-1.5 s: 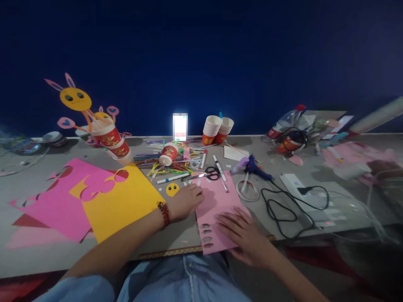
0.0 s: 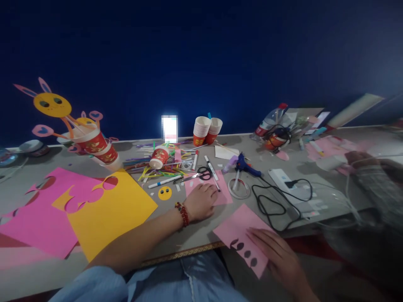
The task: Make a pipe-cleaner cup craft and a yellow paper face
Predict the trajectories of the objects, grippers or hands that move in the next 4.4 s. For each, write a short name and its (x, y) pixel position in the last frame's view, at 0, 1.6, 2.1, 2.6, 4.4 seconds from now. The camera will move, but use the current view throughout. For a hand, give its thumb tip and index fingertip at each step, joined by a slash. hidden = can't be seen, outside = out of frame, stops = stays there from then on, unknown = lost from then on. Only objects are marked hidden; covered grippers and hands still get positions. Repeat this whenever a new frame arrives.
light pink paper with oval cutouts: (247, 238) hidden hidden (222, 212) (221, 209)
plain light pink paper: (210, 189) (122, 200) (59, 213) (22, 220) (63, 200)
left hand: (216, 209)/(219, 194) (88, 220)/(101, 204) unknown

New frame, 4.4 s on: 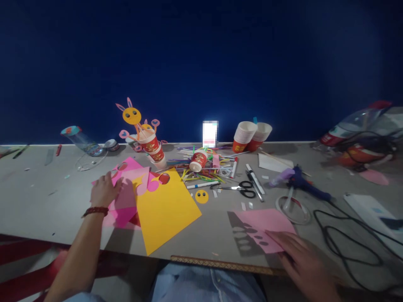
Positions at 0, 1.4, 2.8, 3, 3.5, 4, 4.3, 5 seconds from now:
light pink paper with oval cutouts: (267, 229) (269, 264) (237, 224) (233, 224) (235, 216) (235, 214) (231, 213) (232, 210)
black pen: (254, 186) (254, 186) (267, 194) (276, 204) (281, 214) (285, 232) (262, 230) (257, 238)
left hand: (126, 179)/(116, 172) (229, 212)/(238, 205) (223, 234)/(228, 221) (229, 231)/(233, 212) (236, 210)/(240, 198) (235, 226)/(238, 209) (231, 227)/(234, 209) (216, 248)/(228, 238)
right hand: (280, 248)/(266, 233) (282, 264)/(270, 256) (268, 199)/(257, 193) (280, 208)/(274, 200) (288, 212)/(299, 222) (288, 222)/(288, 232) (258, 226)/(253, 223) (243, 230)/(239, 228)

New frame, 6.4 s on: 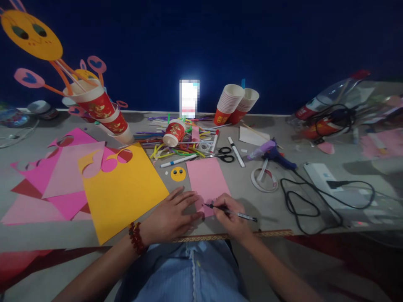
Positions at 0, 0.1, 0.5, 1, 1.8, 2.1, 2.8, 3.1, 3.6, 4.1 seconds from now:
black pen: (231, 212) (233, 213) (232, 220) (223, 214) (222, 215) (223, 215) (222, 216) (222, 216) stops
left hand: (193, 226)/(205, 215) (193, 227)/(205, 215) (191, 229)/(201, 220) (189, 227)/(198, 221) stops
right hand: (217, 206)/(217, 210) (217, 206)/(218, 212) (215, 209)/(215, 214) (211, 209)/(210, 215) (210, 209)/(209, 215) (209, 209)/(209, 214) (209, 210)/(209, 216) (209, 211)/(210, 218) (210, 214)/(211, 220) (212, 216)/(213, 222)

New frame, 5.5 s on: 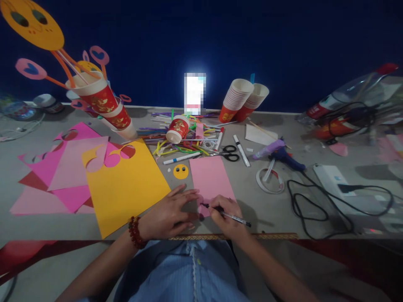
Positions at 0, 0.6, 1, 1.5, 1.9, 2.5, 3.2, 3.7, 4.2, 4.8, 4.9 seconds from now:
black pen: (226, 215) (226, 215) (226, 214) (226, 214) (226, 215) (228, 216) (229, 217) (230, 218) (230, 219) (230, 219) (235, 218)
right hand: (213, 208)/(213, 214) (213, 208)/(213, 214) (212, 208)/(212, 213) (212, 207)/(212, 214) (213, 208)/(212, 213) (215, 209)/(215, 215) (215, 211)/(216, 217) (216, 213)/(218, 219) (216, 215)/(219, 222) (216, 216)/(219, 223) (219, 213)/(221, 221)

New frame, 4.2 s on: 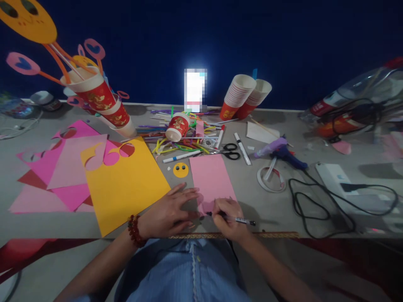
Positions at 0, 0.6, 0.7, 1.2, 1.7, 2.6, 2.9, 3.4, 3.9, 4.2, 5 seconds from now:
black pen: (230, 218) (230, 218) (235, 217) (232, 213) (231, 213) (231, 214) (232, 215) (232, 216) (233, 216) (238, 216) (231, 209)
right hand: (216, 214)/(219, 221) (216, 215)/(219, 222) (219, 212)/(221, 220) (218, 205)/(217, 212) (218, 205)/(217, 212) (218, 207)/(218, 214) (218, 209)/(218, 216) (218, 210)/(221, 219) (218, 210)/(224, 219) (222, 208)/(225, 219) (218, 203)/(219, 210)

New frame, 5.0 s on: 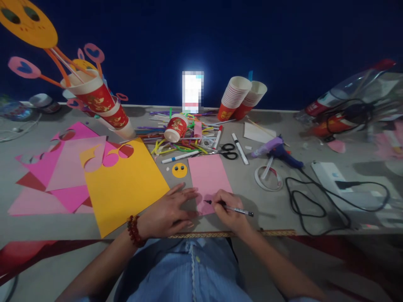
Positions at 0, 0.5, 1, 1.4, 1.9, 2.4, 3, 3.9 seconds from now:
right hand: (216, 202)/(217, 209) (217, 202)/(217, 208) (216, 202)/(217, 208) (216, 202)/(217, 209) (217, 202)/(217, 209) (218, 202)/(218, 209) (219, 204)/(221, 211) (218, 208)/(223, 215)

